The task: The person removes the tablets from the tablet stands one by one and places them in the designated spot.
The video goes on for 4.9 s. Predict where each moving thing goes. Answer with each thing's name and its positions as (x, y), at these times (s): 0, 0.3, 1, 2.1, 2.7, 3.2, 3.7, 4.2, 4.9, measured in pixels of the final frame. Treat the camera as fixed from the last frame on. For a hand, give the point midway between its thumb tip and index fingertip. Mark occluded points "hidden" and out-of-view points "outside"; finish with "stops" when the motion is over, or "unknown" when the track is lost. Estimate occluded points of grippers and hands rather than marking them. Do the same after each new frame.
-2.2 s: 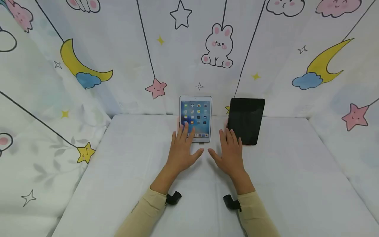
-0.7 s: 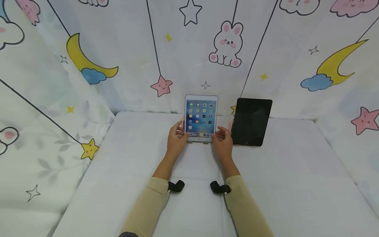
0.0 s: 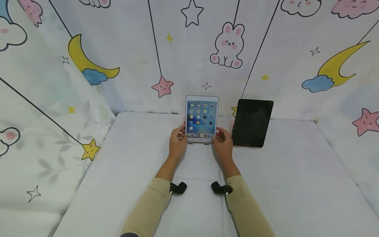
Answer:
white tablet with lit screen: (201, 119) (202, 120) (201, 120) (185, 113) (165, 112) (160, 123) (159, 128) (161, 131) (161, 131)
left hand: (186, 131) (185, 132) (186, 132) (168, 126) (147, 123) (143, 130) (142, 135) (144, 136) (145, 134)
right hand: (215, 133) (216, 133) (216, 134) (201, 129) (182, 126) (175, 134) (173, 138) (175, 140) (174, 142)

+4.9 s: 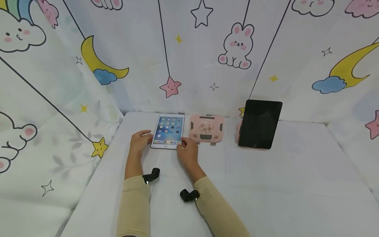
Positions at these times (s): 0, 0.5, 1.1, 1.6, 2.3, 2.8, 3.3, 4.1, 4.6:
black tablet: (260, 124) (260, 124) (260, 124) (260, 124) (260, 124) (260, 124) (260, 123) (272, 127) (292, 136)
left hand: (152, 133) (150, 131) (168, 112) (225, 119) (244, 135) (245, 138) (245, 138) (256, 142) (275, 149)
right hand: (181, 142) (182, 139) (223, 112) (274, 115) (275, 135) (274, 136) (274, 137) (286, 141) (311, 148)

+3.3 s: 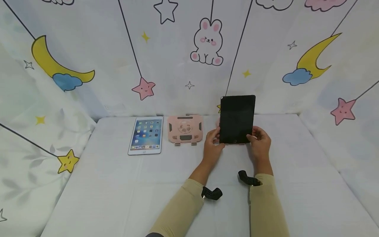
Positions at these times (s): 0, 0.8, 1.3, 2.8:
black tablet: (237, 119) (248, 123) (267, 129) (273, 140)
left hand: (224, 136) (234, 139) (252, 144) (259, 148)
right hand: (251, 132) (263, 135) (285, 140) (295, 147)

